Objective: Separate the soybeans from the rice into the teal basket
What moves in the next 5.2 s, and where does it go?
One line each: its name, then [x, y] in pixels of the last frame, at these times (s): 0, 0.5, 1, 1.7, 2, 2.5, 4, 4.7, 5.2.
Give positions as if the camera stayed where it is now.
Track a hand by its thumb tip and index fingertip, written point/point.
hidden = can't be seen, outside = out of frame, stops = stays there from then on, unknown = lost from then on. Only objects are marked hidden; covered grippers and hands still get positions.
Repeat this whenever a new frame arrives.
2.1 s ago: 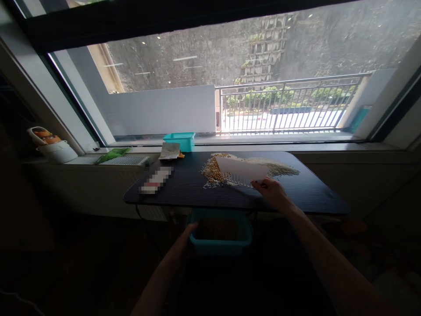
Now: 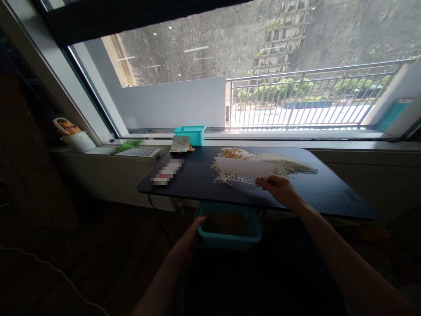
white slotted plastic divider: [243, 170] [242, 169] [237, 167] [292, 196] [270, 195] [264, 178] [259, 173] [253, 176] [249, 184]
right hand: [256, 179]/[257, 184] [254, 178]/[254, 182] [249, 176]/[250, 180] [299, 214]/[298, 214] [281, 212]/[278, 212] [274, 193]/[272, 195] [270, 185]/[270, 191] [265, 188]/[266, 194] [263, 193]/[262, 196]

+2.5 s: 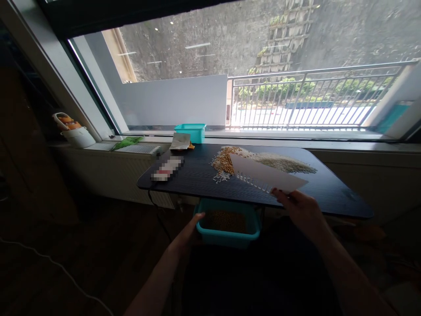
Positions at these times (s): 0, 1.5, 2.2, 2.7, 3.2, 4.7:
white slotted plastic divider: [263, 176] [258, 172] [253, 174] [248, 182] [234, 161] [229, 170]
right hand: [272, 191]/[271, 193] [269, 184]/[269, 189] [264, 186]/[265, 192] [262, 191]/[261, 194] [244, 169]/[244, 174] [241, 178]/[241, 182]

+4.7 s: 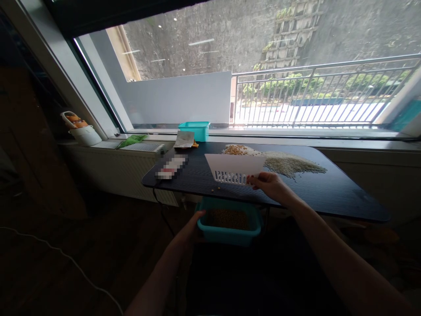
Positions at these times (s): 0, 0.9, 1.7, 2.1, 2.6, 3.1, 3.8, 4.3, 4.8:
white slotted plastic divider: [235, 169] [266, 159] [247, 163] [247, 167] [259, 168] [260, 166] [262, 168] stops
right hand: [247, 177]/[247, 181] [273, 172]/[272, 175] [257, 171]/[257, 174] [259, 176]/[258, 178] [271, 180]/[270, 184] stops

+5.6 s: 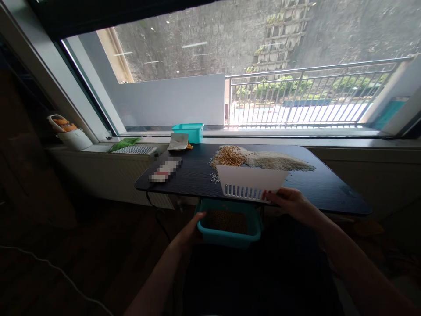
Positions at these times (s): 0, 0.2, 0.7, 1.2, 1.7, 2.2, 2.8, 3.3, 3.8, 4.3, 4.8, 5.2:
white slotted plastic divider: [250, 183] [258, 171] [251, 171] [251, 166] [248, 167] [248, 168] [248, 168] [238, 177] [235, 195] [227, 214] [229, 219] [230, 219]
left hand: [204, 211]/[211, 214] [204, 211]/[211, 215] [204, 212]/[211, 215] [204, 211]/[212, 216] [204, 211]/[212, 216] [204, 211]/[211, 215] [204, 211]/[210, 214] [204, 212]/[211, 216] [202, 210]/[209, 215] [204, 209]/[204, 214] [173, 187]/[174, 180] [172, 163]/[177, 156]
right hand: [266, 194]/[263, 196] [267, 185]/[266, 188] [259, 183]/[259, 187] [259, 178]/[260, 182] [257, 178]/[257, 182] [258, 178]/[257, 183] [258, 180]/[257, 184] [251, 186]/[251, 192] [250, 206]/[245, 207] [245, 215]/[241, 213] [242, 222]/[236, 217] [242, 221]/[237, 216]

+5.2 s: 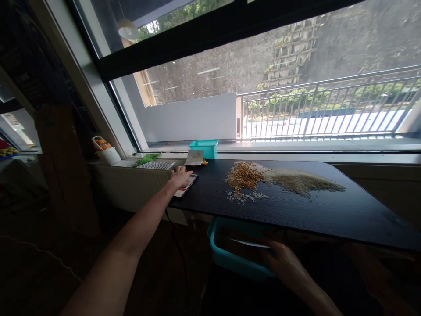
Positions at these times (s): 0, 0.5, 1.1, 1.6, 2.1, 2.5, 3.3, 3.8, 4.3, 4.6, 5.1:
white slotted plastic divider: [247, 242] [247, 243] [246, 243] [249, 239] [262, 222] [266, 180] [261, 178] [257, 177] [256, 178] [262, 180] [258, 183]
left hand: [188, 179]/[193, 172] [191, 180]/[196, 175] [192, 184]/[194, 185] [219, 232]/[223, 241] [218, 238]/[222, 242] [217, 237]/[220, 241] [216, 233]/[222, 238] stops
right hand: [262, 246]/[256, 240] [262, 247]/[254, 240] [260, 246]/[254, 240] [260, 243]/[254, 240] [283, 233]/[273, 233] [282, 190]/[282, 192] [271, 188]/[273, 190] [267, 186]/[268, 189] [265, 186]/[267, 189] [269, 188]/[272, 191] [268, 190]/[270, 191]

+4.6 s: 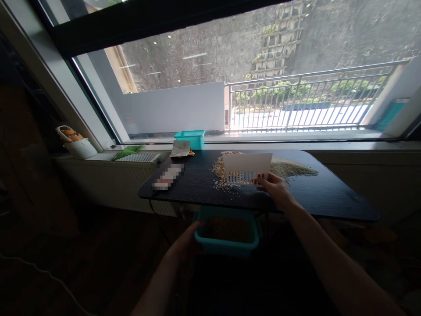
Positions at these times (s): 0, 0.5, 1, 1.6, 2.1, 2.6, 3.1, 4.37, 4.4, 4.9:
white slotted plastic divider: [247, 168] [243, 171] [243, 172] [240, 170] [241, 173] [240, 177] [258, 178] [214, 188] [215, 189] [243, 183]
teal basket holding soybeans: [226, 231] [226, 231] [226, 231] [226, 231] [226, 231] [225, 231] [231, 230] [207, 229] [207, 229] [231, 228]
right hand: [253, 175]/[255, 177] [252, 177]/[254, 178] [252, 180]/[254, 179] [249, 178]/[251, 178] [252, 181]/[253, 181] [251, 185]/[252, 185] [266, 191]/[266, 191] [226, 202]/[228, 207] [226, 203]/[228, 208] [243, 197]/[244, 204]

